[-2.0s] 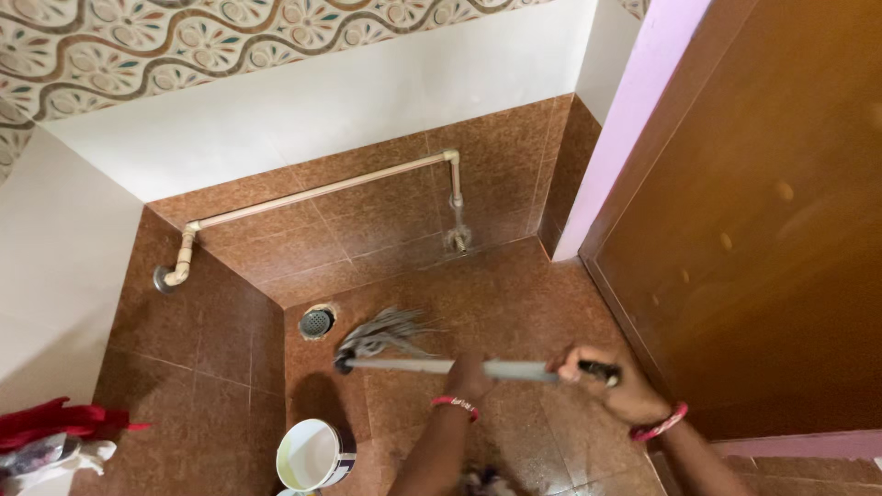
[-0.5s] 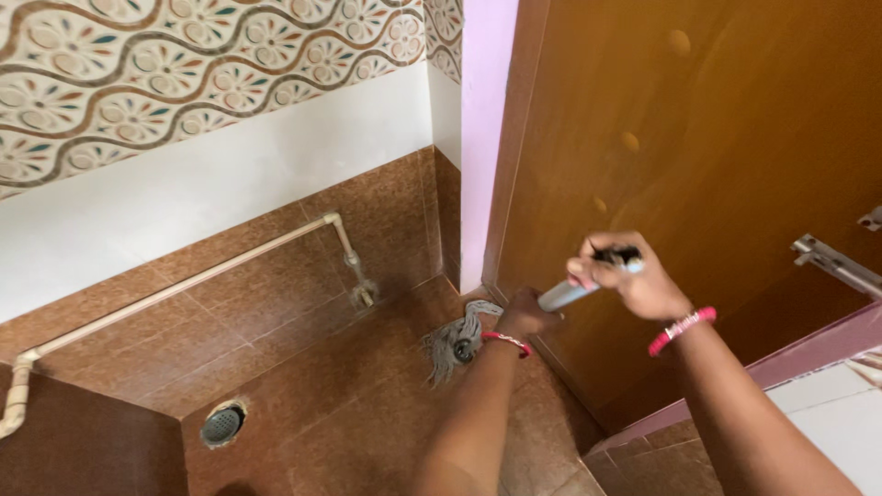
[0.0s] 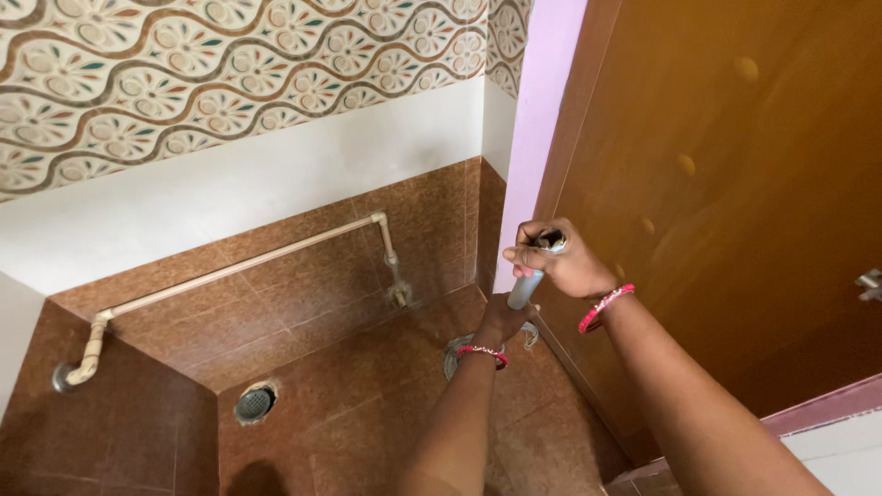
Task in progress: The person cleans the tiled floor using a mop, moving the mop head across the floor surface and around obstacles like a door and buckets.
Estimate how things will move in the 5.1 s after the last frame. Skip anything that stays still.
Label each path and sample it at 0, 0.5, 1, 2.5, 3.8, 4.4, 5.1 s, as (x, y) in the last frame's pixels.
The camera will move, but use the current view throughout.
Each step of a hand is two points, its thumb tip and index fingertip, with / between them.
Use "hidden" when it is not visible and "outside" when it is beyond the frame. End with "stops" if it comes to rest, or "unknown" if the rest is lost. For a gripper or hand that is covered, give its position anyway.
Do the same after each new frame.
grey string mop with long handle: (513, 303) (551, 335) (599, 380) (434, 432) (379, 425) (553, 329) (420, 386)
left hand: (537, 310)/(530, 311) (584, 335)/(570, 327) (679, 383)/(666, 370) (494, 420)/(485, 423) (433, 413)/(438, 417) (614, 354)/(618, 356) (483, 402)/(483, 398)
right hand: (510, 255)/(526, 268) (605, 284)/(618, 294) (788, 342)/(792, 364) (565, 434)/(583, 435) (507, 439)/(516, 435) (701, 399)/(715, 404) (556, 426)/(565, 426)

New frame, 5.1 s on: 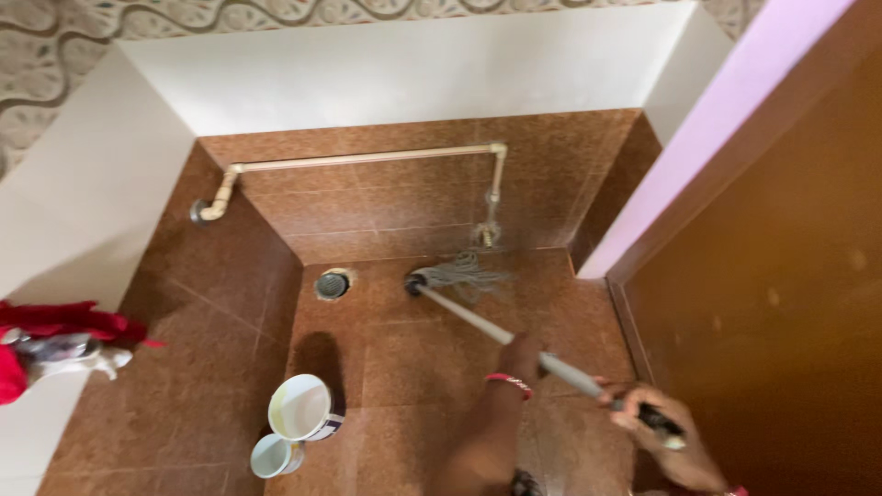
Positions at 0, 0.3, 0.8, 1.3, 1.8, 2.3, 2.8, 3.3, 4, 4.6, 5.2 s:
grey string mop with long handle: (487, 327) (412, 353) (592, 354) (703, 348) (512, 330) (433, 352) (612, 340) (652, 345) (408, 373) (638, 330) (544, 322)
left hand: (540, 363)/(542, 359) (474, 377)/(472, 372) (638, 376)/(632, 373) (771, 389)/(758, 375) (582, 330)/(571, 322) (485, 346)/(479, 341) (667, 353)/(660, 351) (730, 375)/(726, 362) (479, 374)/(470, 368) (683, 360)/(671, 359) (573, 313)/(564, 307)
right hand: (620, 422)/(630, 425) (535, 435)/(551, 430) (754, 478)/(788, 479) outside (673, 320)/(678, 326) (536, 384)/(561, 380) (765, 427)/(798, 435) (862, 397)/(861, 395) (551, 423)/(563, 415) (784, 449)/(793, 444) (591, 288)/(598, 301)

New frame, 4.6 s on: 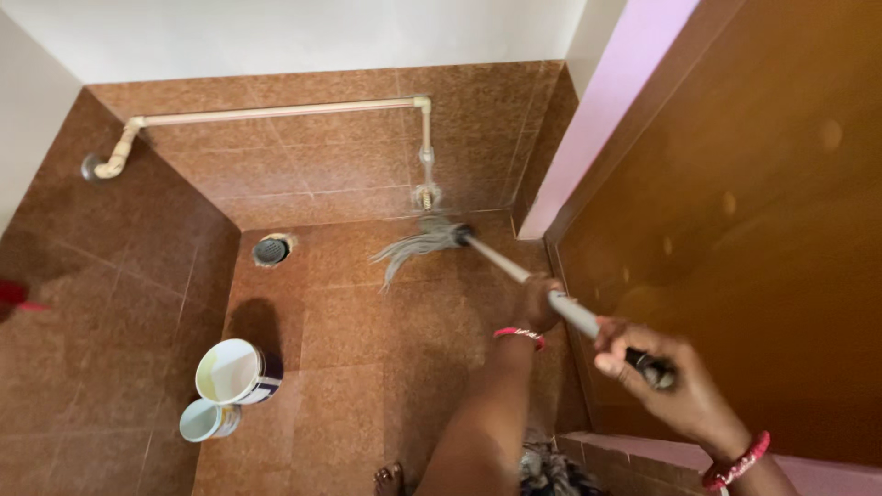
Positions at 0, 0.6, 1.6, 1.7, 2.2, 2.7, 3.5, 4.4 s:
grey string mop with long handle: (511, 269) (401, 259) (433, 315) (464, 318) (530, 331) (502, 326) (422, 294) (321, 341)
left hand: (569, 300)/(558, 300) (452, 256)/(447, 250) (525, 270)/(512, 249) (555, 282)/(548, 261) (627, 341)/(613, 331) (601, 342)/(597, 326) (500, 346)/(497, 321) (395, 340)/(380, 328)
right hand: (602, 363)/(611, 359) (402, 208)/(409, 221) (517, 222)/(529, 251) (581, 237)/(585, 265) (716, 315)/(710, 338) (680, 324)/(674, 344) (601, 311)/(593, 335) (450, 348)/(449, 356)

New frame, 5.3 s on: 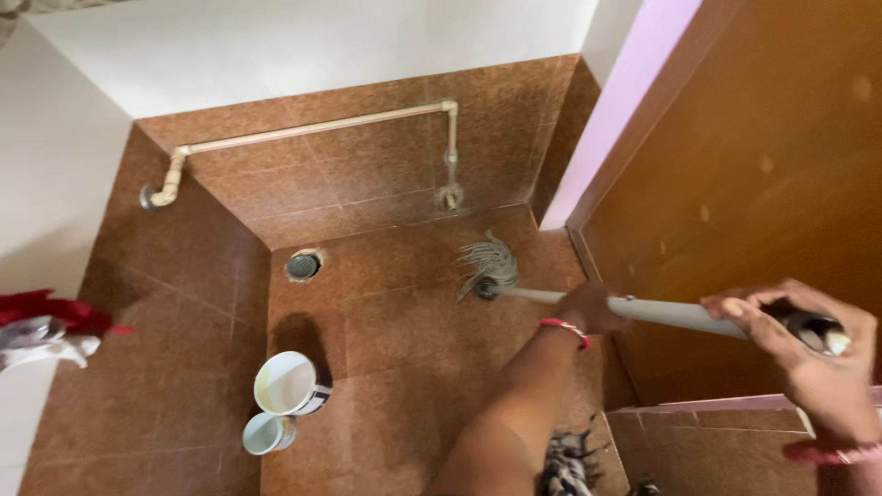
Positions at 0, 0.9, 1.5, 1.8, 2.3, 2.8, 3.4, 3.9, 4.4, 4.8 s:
grey string mop with long handle: (547, 296) (445, 302) (610, 296) (511, 285) (398, 333) (552, 274) (581, 301) (364, 351) (513, 302) (636, 301)
left hand: (630, 318)/(616, 311) (513, 302)/(489, 292) (657, 333)/(647, 310) (575, 307)/(564, 290) (478, 343)/(457, 310) (600, 271)/(596, 260) (676, 307)/(672, 294) (445, 340)/(442, 331) (574, 303)/(569, 295) (689, 303)/(683, 291)
right hand: (737, 312)/(730, 307) (570, 300)/(568, 303) (701, 319)/(709, 314) (634, 305)/(637, 304) (529, 321)/(529, 325) (670, 283)/(663, 272) (783, 276)/(776, 291) (497, 346)/(496, 347) (671, 308)/(662, 313) (825, 280)/(819, 295)

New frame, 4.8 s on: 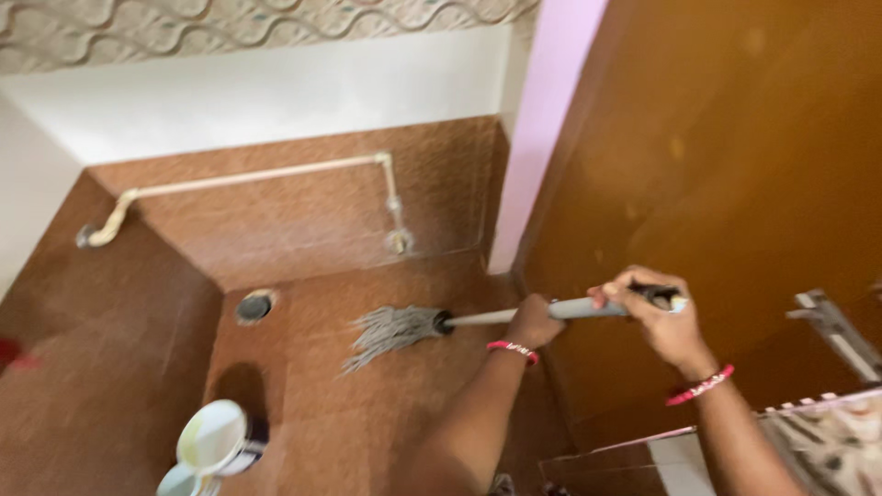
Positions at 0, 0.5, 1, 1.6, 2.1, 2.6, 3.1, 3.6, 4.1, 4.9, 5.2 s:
grey string mop with long handle: (498, 317) (500, 316) (469, 310) (379, 315) (314, 352) (476, 286) (384, 301) (272, 370) (481, 309) (298, 362) (273, 390)
left hand: (561, 321)/(560, 311) (555, 306)/(548, 301) (539, 317)/(529, 300) (463, 340)/(460, 329) (378, 362)/(376, 354) (530, 317)/(529, 303) (465, 313)/(467, 306) (358, 363)/(355, 356) (547, 331)/(541, 325) (382, 361)/(376, 358) (359, 377)/(350, 377)
right hand: (608, 286)/(608, 300) (588, 269)/(595, 279) (549, 283)/(553, 289) (494, 314)/(494, 321) (396, 380)/(407, 376) (538, 358)/(546, 357) (484, 296)/(483, 298) (385, 358)/(387, 357) (569, 345)/(574, 338) (385, 377)/(390, 374) (376, 397)/(383, 394)

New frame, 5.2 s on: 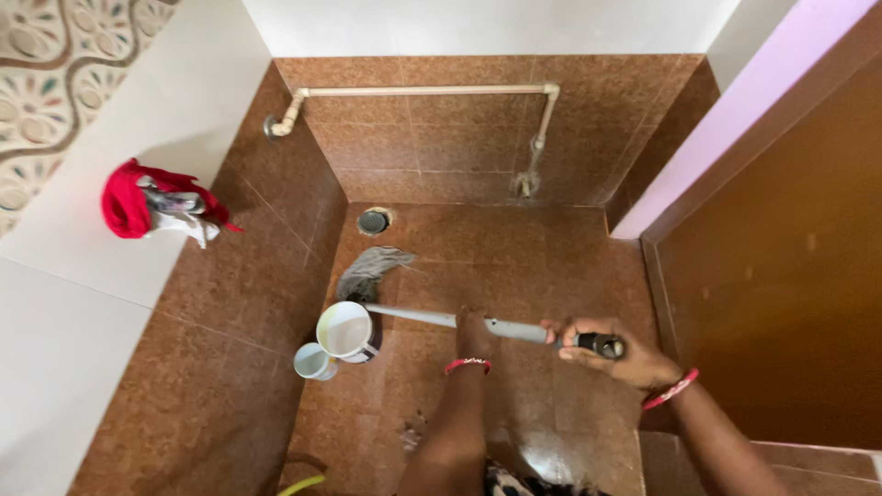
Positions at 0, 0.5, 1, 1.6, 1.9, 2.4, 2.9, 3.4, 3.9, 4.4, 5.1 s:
grey string mop with long handle: (433, 317) (634, 290) (635, 299) (446, 273) (517, 276) (723, 299) (564, 254) (490, 277) (656, 287) (682, 324) (483, 285)
left hand: (497, 324)/(489, 321) (680, 339)/(672, 336) (674, 353)/(672, 349) (514, 302)/(505, 294) (573, 296)/(559, 285) (757, 350)/(752, 342) (638, 289)/(625, 287) (546, 304)/(539, 295) (697, 329)/(689, 327) (763, 391)/(751, 376) (555, 285)/(536, 270)
right hand: (563, 359)/(569, 358) (747, 432)/(761, 421) (778, 431)/(773, 425) (561, 335)/(561, 330) (662, 327)/(675, 327) outside/(874, 379) (732, 282)/(717, 302) (612, 309)/(620, 326) (788, 370)/(793, 378) outside (624, 255)/(624, 264)

